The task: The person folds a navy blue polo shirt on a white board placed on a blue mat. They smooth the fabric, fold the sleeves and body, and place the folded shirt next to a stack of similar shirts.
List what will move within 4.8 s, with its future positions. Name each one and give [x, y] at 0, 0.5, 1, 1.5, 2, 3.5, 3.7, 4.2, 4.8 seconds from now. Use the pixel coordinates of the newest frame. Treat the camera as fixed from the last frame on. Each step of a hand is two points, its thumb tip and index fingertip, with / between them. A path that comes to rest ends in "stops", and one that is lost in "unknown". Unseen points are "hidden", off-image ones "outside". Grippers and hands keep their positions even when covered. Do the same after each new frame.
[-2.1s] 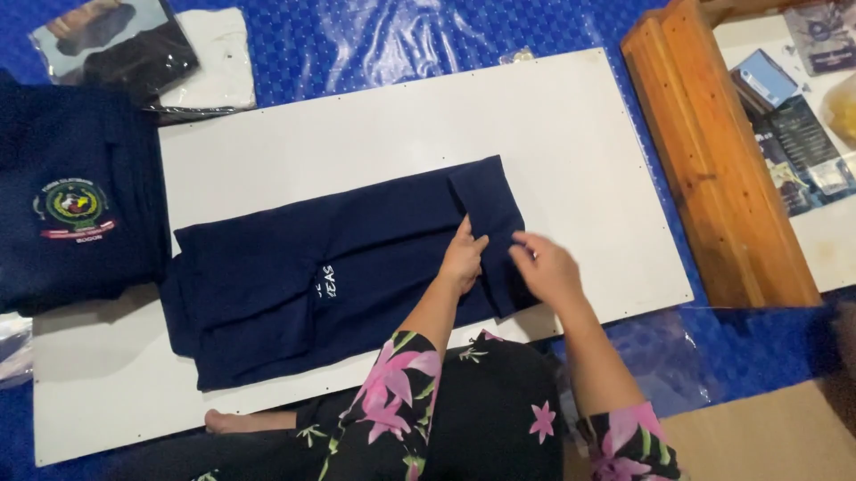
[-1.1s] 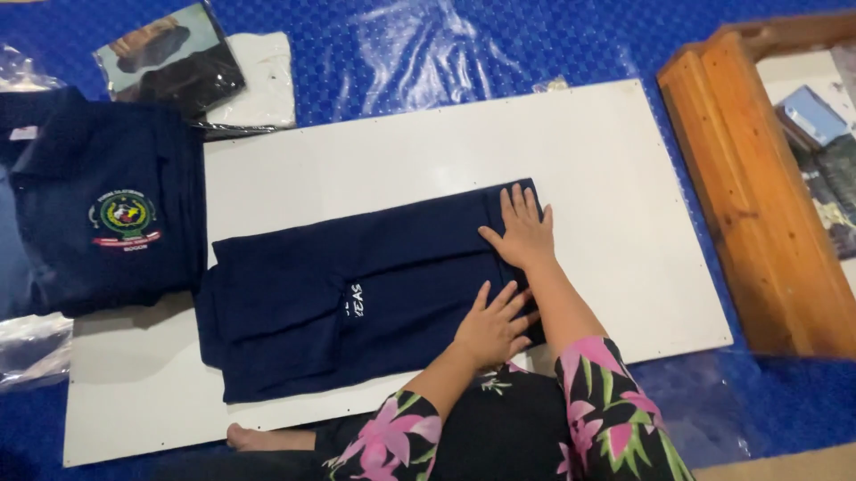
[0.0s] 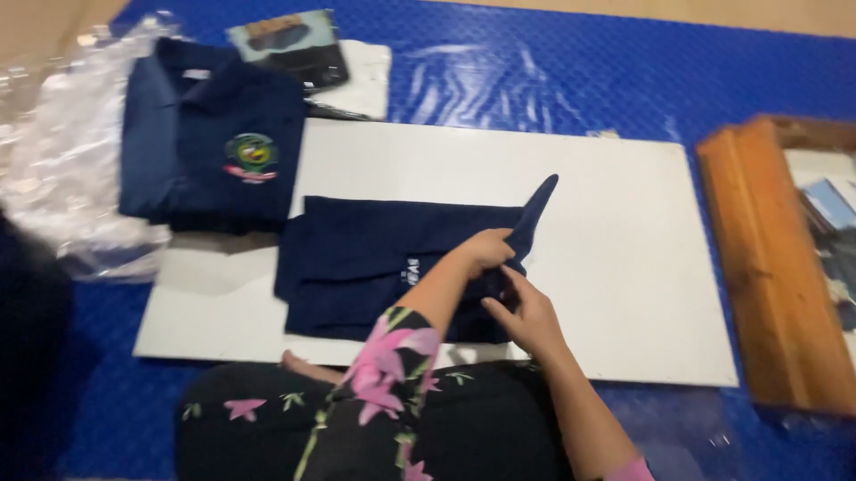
navy polo shirt with crest: [408, 267] [374, 266] [407, 236] [409, 240] [409, 240] [410, 248] [410, 249] [392, 274] [393, 275]
left hand: [522, 264]/[521, 241] [318, 279]/[316, 254] [421, 281]/[393, 277] [296, 250]/[300, 258] [315, 246]/[317, 260] [337, 276]/[323, 274] [341, 274]/[332, 278] [302, 250]/[306, 234] [294, 260]/[287, 254]
right hand: [484, 304]/[501, 271] [415, 344]/[440, 291] [471, 272]/[495, 250] [440, 298]/[454, 308] [436, 306]/[449, 309] [452, 309]/[470, 309] [441, 313]/[456, 317] [492, 278]/[496, 272] [483, 262]/[490, 254]

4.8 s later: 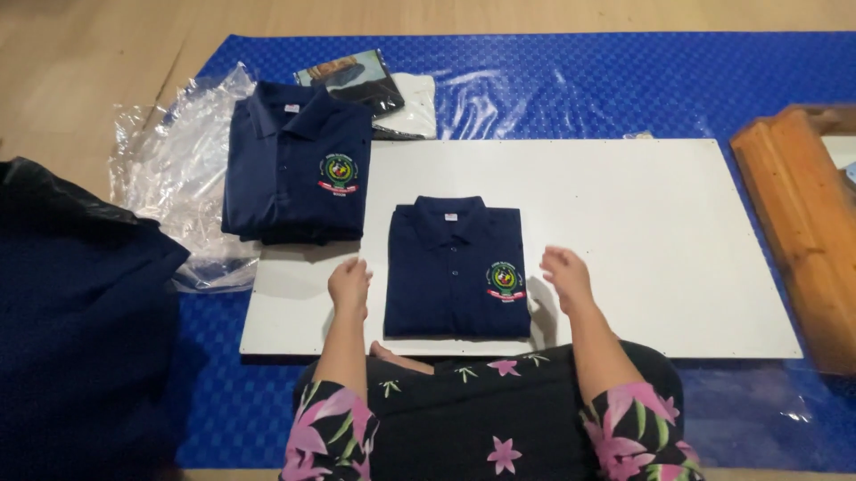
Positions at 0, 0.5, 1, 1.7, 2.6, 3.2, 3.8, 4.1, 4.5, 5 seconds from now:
left hand: [365, 262]/[357, 259] [391, 283]/[386, 288] [397, 310]/[390, 311] [391, 259]/[393, 261] [400, 226]/[393, 223] [398, 227]/[396, 223] [395, 216]/[392, 224] [411, 223]/[408, 228] [420, 234]/[410, 221] [418, 237]/[411, 217]
right hand: [543, 254]/[548, 246] [514, 297]/[523, 300] [524, 319]/[536, 319] [532, 241]/[530, 242] [518, 216]/[515, 216] [517, 222]/[523, 216] [520, 210]/[525, 221] [507, 231]/[504, 228] [488, 227]/[501, 212] [491, 227]/[494, 213]

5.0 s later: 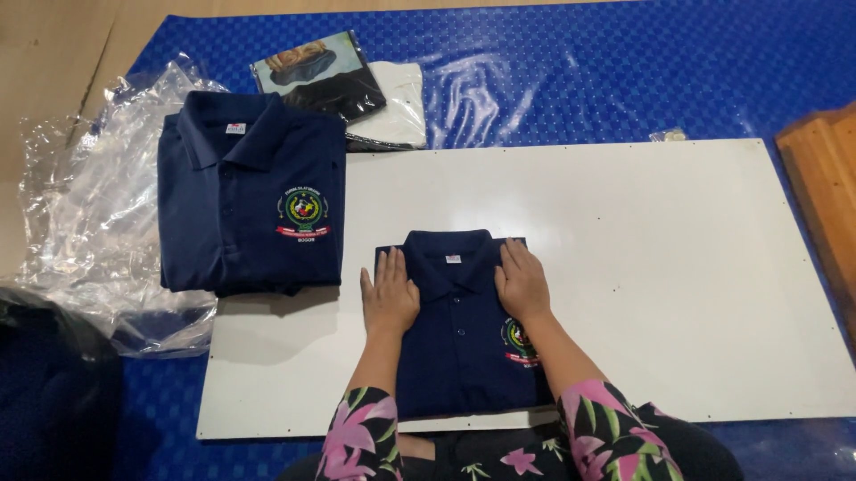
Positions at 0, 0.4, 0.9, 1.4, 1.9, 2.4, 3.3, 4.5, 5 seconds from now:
navy polo shirt with crest: [461, 326] [458, 308] [464, 314] [463, 303] [463, 297] [462, 304] [460, 304] [323, 230] [263, 181]
left hand: [409, 283]/[400, 254] [410, 277]/[394, 251] [454, 328]/[436, 303] [389, 334]/[387, 342] [384, 331]/[382, 333] [379, 339]/[374, 339] [381, 297]/[376, 302] [208, 207]/[207, 207] [150, 218]/[144, 226]
right hand: [498, 264]/[500, 246] [487, 253]/[500, 227] [457, 333]/[471, 302] [533, 319]/[545, 307] [541, 314]/[544, 311] [542, 310]/[548, 310] [524, 287]/[529, 284] [404, 203]/[404, 189] [332, 197]/[348, 184]

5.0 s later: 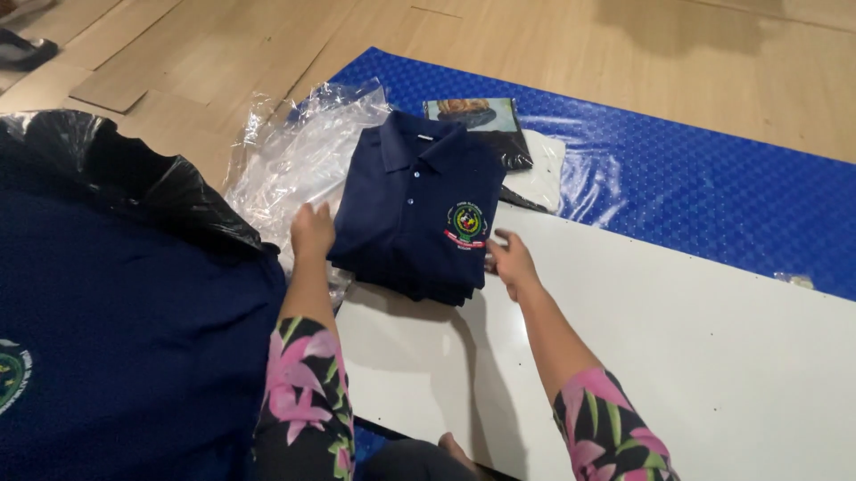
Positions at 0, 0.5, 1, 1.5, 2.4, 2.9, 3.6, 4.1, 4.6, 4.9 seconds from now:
navy polo shirt with crest: [107, 334] [107, 334] [107, 334] [107, 334] [94, 323] [318, 365] [565, 335] [550, 351] [548, 348] [547, 361]
left hand: [325, 203]/[313, 207] [336, 245]/[322, 241] [354, 258]/[325, 246] [276, 398]/[249, 346] [281, 424]/[277, 388] outside [501, 419]/[502, 421] [463, 416]/[454, 376] [536, 439]/[529, 410] [540, 421]/[519, 403]
right hand: [485, 238]/[495, 230] [470, 269]/[481, 264] [474, 292]/[495, 270] [312, 373]/[308, 341] [294, 394]/[275, 401] [390, 355]/[350, 351] [671, 373]/[687, 371] [626, 412]/[635, 394] [568, 417]/[565, 391] [560, 415]/[563, 388]

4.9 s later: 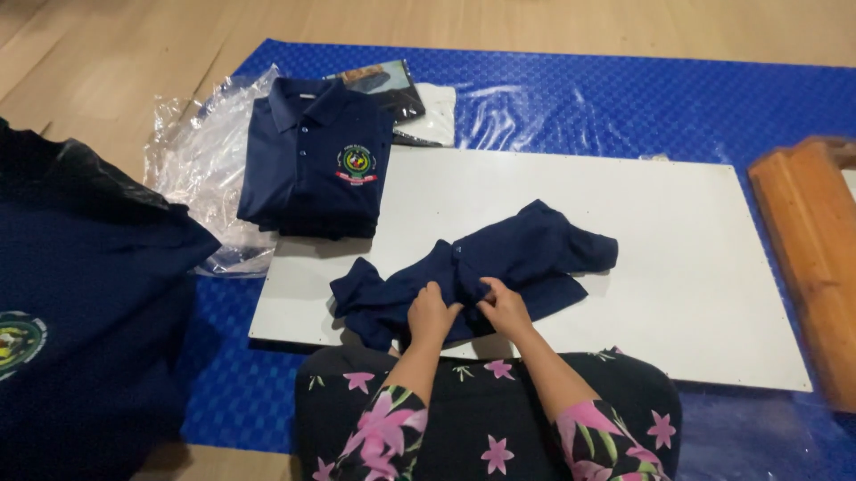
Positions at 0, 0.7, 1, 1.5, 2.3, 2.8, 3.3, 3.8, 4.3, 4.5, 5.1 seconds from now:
navy polo shirt with crest: [475, 274] [475, 272] [474, 280] [475, 281] [476, 280] [475, 280] [477, 280] [485, 288] [510, 149] [474, 193] [468, 253]
left hand: [457, 307]/[438, 297] [396, 265]/[405, 261] [417, 279]/[391, 270] [462, 307]/[458, 300] [462, 297]/[446, 290] [394, 305]/[392, 283] [395, 301]/[395, 296] [413, 312]/[412, 308] [409, 184]/[401, 145] [399, 238]/[404, 210] [404, 309]/[407, 317]
right hand: [479, 304]/[479, 282] [536, 260]/[536, 259] [504, 275]/[511, 270] [495, 279]/[500, 279] [477, 290]/[479, 293] [529, 277]/[530, 261] [547, 270]/[546, 267] [555, 242]/[554, 261] [603, 157]/[613, 162] [580, 224]/[588, 219] [546, 312]/[554, 308]

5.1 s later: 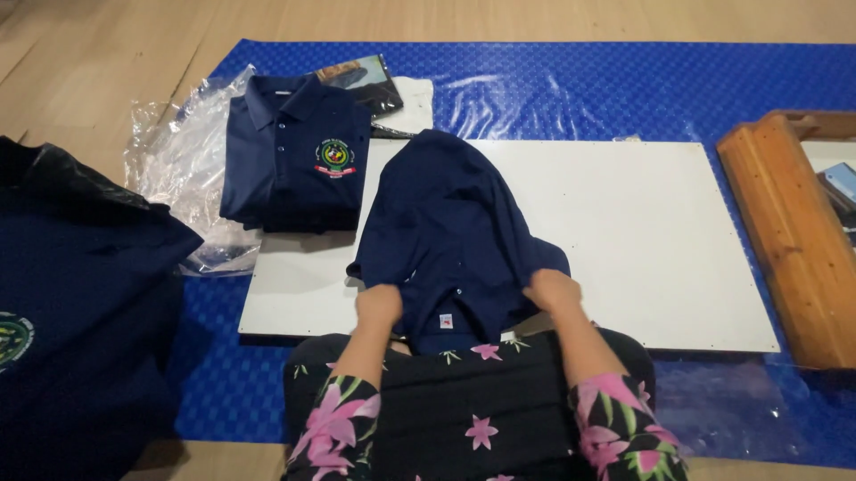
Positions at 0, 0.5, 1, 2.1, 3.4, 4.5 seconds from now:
left hand: [389, 297]/[392, 305] [443, 307]/[448, 293] [459, 291]/[450, 275] [448, 274]/[442, 274] stops
right hand: [527, 291]/[535, 288] [478, 313]/[464, 303] [465, 280]/[459, 273] [452, 281]/[453, 280] [450, 285]/[453, 282] [451, 273]/[454, 271]

